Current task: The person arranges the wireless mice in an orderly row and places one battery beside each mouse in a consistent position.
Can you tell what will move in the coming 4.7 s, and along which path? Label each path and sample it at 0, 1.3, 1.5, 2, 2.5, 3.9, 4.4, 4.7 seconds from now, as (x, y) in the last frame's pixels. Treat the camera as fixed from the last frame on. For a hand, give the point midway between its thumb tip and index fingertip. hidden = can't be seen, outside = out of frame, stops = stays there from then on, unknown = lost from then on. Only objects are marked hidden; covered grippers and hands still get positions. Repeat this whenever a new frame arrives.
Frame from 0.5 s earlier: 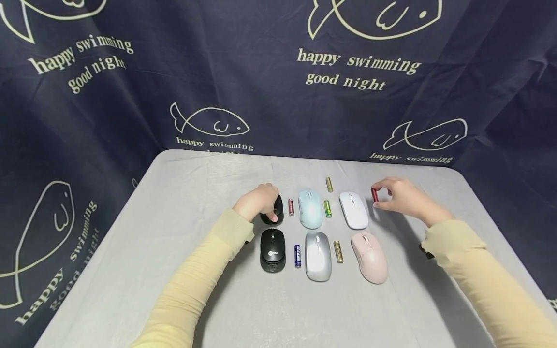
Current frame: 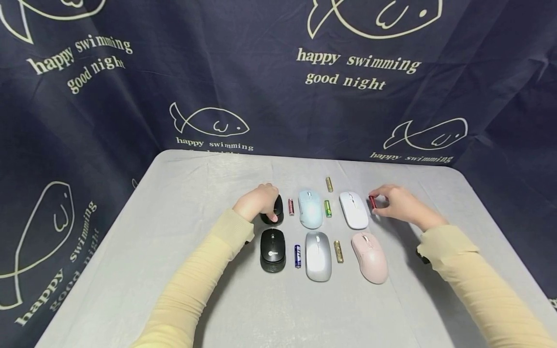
right hand: (378, 204) (376, 208) (376, 207) (376, 198) (366, 190) (337, 183) (333, 185) (333, 185)

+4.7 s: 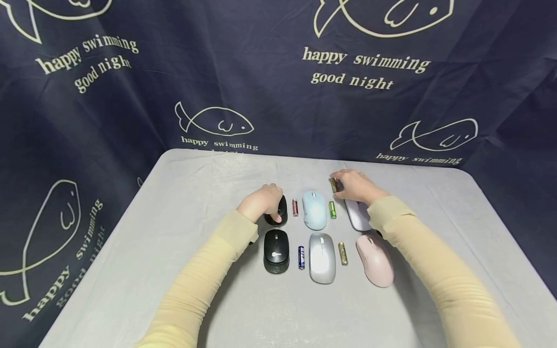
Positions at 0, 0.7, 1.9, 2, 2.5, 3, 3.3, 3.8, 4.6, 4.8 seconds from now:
gold battery: (333, 186) (333, 185) (339, 182) (340, 182) (348, 181) (363, 180) (374, 185) (390, 207) (393, 237) (392, 242)
right hand: (338, 186) (339, 186) (344, 183) (345, 183) (354, 182) (369, 181) (380, 186) (396, 208) (400, 239) (399, 245)

